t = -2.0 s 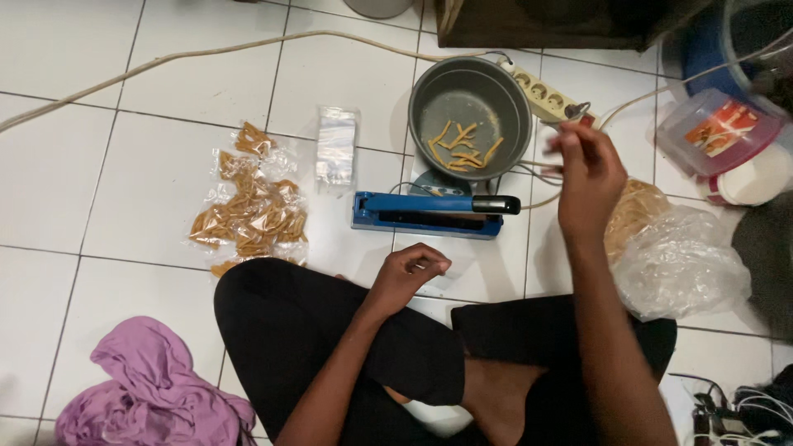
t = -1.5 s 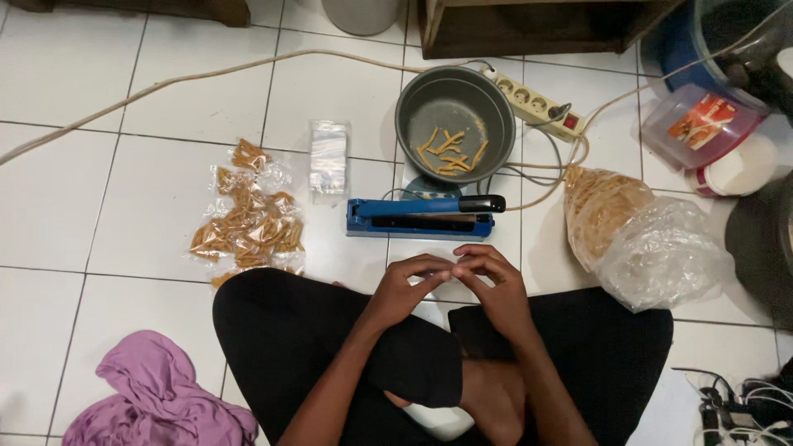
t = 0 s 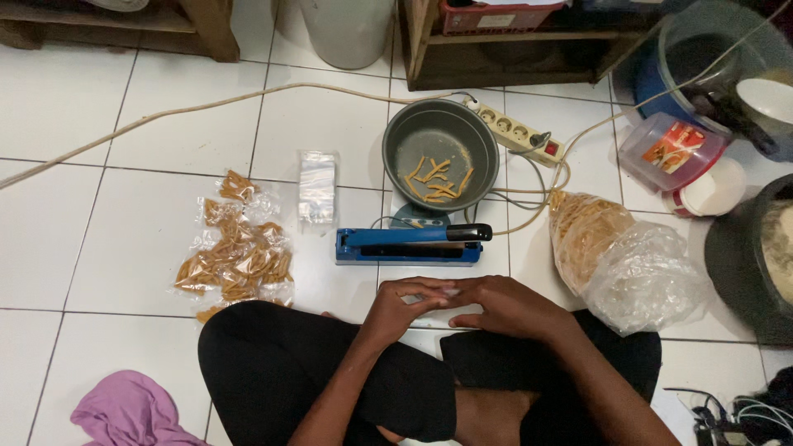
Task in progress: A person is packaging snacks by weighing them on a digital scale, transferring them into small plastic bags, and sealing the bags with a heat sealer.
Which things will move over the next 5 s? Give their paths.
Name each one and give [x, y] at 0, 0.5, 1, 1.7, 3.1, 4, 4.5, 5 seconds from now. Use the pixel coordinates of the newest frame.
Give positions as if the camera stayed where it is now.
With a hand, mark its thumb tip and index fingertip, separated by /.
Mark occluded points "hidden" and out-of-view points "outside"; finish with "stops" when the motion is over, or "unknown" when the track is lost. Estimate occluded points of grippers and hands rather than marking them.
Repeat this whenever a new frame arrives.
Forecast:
small clear plastic bag: [444, 294] [440, 296] [443, 291] [439, 280] [416, 289] [425, 280] [427, 268] [426, 273]
left hand: [449, 301]/[450, 298] [441, 296]/[446, 294] [441, 295]/[442, 296] [438, 287]/[437, 287] [435, 286]/[435, 286] [435, 282]/[430, 283] [435, 276]/[431, 280] [436, 280]/[427, 285]
right hand: [449, 320]/[445, 316] [453, 303]/[452, 301] [478, 179]/[476, 172] [469, 171]/[474, 164] [435, 281]/[428, 280] [471, 173]/[470, 171] [452, 186]/[460, 185] [448, 255]/[450, 253]

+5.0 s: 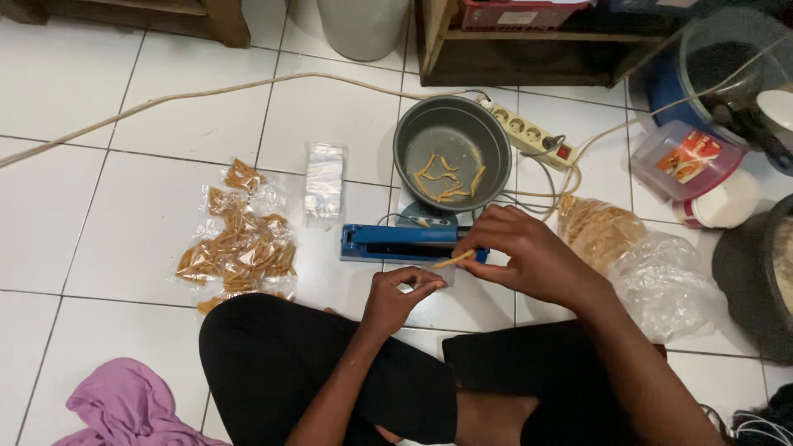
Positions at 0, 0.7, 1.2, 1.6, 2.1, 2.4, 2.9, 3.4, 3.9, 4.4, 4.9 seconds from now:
small clear plastic bag: [434, 276] [428, 276] [430, 269] [426, 271] [431, 266] [423, 264] [427, 264] [423, 268] [425, 268] [421, 262] [421, 262]
straight snack stick: [454, 260] [431, 270] [426, 264] [418, 273] [416, 272] [411, 265] [415, 265] hidden hidden hidden hidden
wavy snack stick: [439, 176] [439, 176] [439, 176] [439, 176] [439, 176] [439, 176] [439, 176] [445, 257] [431, 256] [440, 245] [435, 243]
left hand: [444, 284]/[435, 289] [441, 285]/[435, 281] [441, 281]/[433, 281] [442, 281]/[433, 273] [436, 280]/[423, 280] [435, 274]/[423, 273] [433, 272]/[424, 265] [431, 278]/[423, 274] [431, 276]/[424, 273] [423, 271]/[419, 268] [424, 273]/[418, 269]
right hand: [460, 261]/[463, 258] [433, 277]/[438, 269] [445, 270]/[445, 250] [444, 269]/[442, 257] [446, 252]/[446, 241] [462, 177]/[457, 170] [453, 179]/[456, 168] [463, 236]/[461, 230] [447, 238]/[444, 235] [458, 225]/[459, 222] [451, 222]/[452, 219]

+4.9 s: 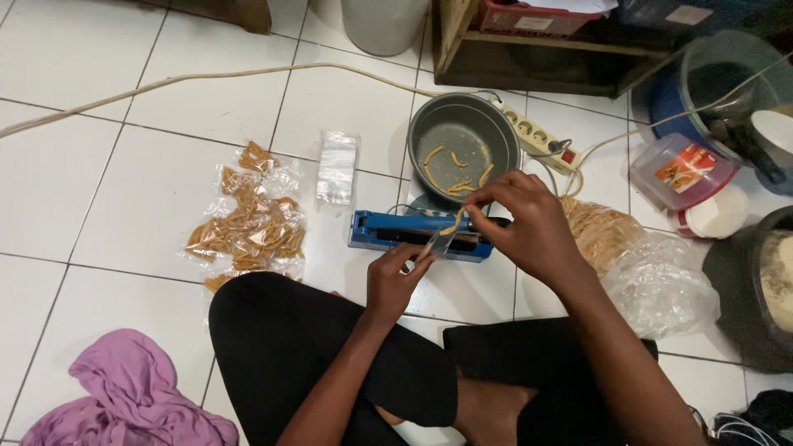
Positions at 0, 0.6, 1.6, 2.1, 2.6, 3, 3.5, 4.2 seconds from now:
wavy snack stick: [455, 224] [450, 229] [455, 220] [451, 223] [430, 245] [428, 244] hidden hidden
right hand: [470, 206]/[472, 203] [466, 211]/[466, 210] [472, 204]/[473, 201] [463, 205]/[464, 202] [445, 230]/[449, 231] [447, 245]/[449, 239] [443, 230]/[440, 218] [464, 173]/[466, 162]

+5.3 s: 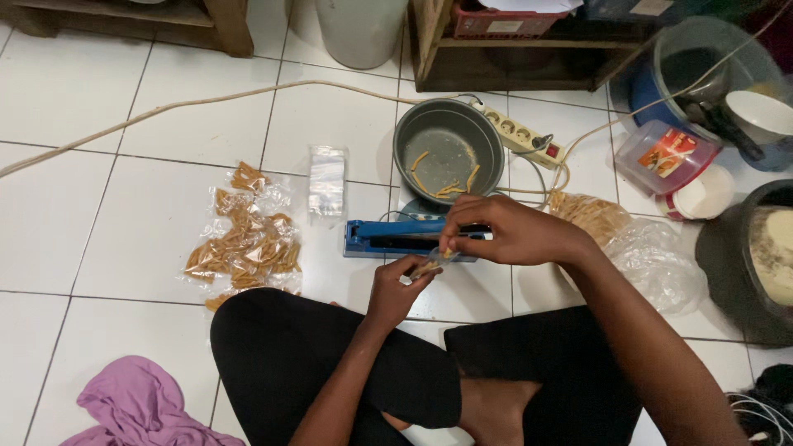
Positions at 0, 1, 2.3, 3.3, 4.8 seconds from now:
small clear plastic bag: [430, 264] [427, 256] [417, 251] [425, 256] [430, 263]
small bunch of snack sticks: [449, 190] [449, 190] [447, 193] [441, 226] [432, 262]
right hand: [445, 247]/[455, 251] [442, 247]/[450, 243] [456, 191]/[461, 177] [458, 219]/[466, 219] [446, 258]/[454, 252]

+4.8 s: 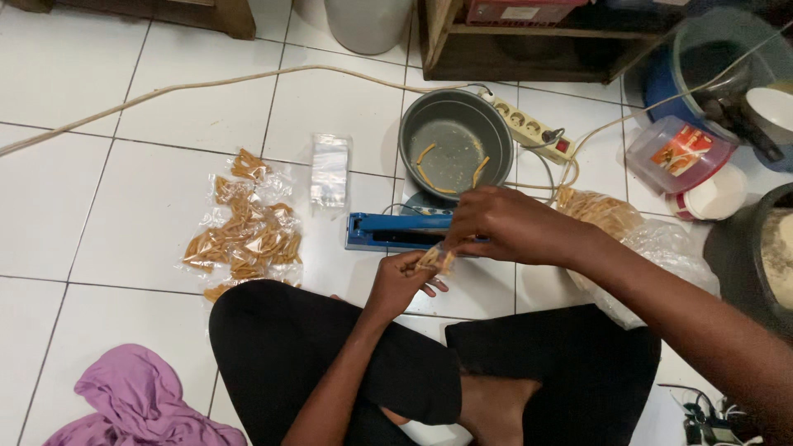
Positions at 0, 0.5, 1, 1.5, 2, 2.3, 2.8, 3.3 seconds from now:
small clear plastic bag: [434, 260] [429, 258] [429, 255] [430, 259] [428, 261] [432, 264] [409, 249] [414, 248]
small bunch of snack sticks: [436, 259] [428, 260] [427, 254] [430, 255] [426, 256] [427, 262] [407, 252] [410, 250]
long snack stick: [480, 171] [480, 171] [480, 171] [480, 171] [480, 171] [480, 171] [459, 170] [445, 169]
right hand: [451, 256]/[460, 250] [446, 253]/[454, 248] [451, 256]/[448, 219] [454, 257]/[453, 255] [448, 256]/[449, 255] [451, 256]/[450, 256] [448, 169]/[446, 164] [443, 176]/[440, 170]

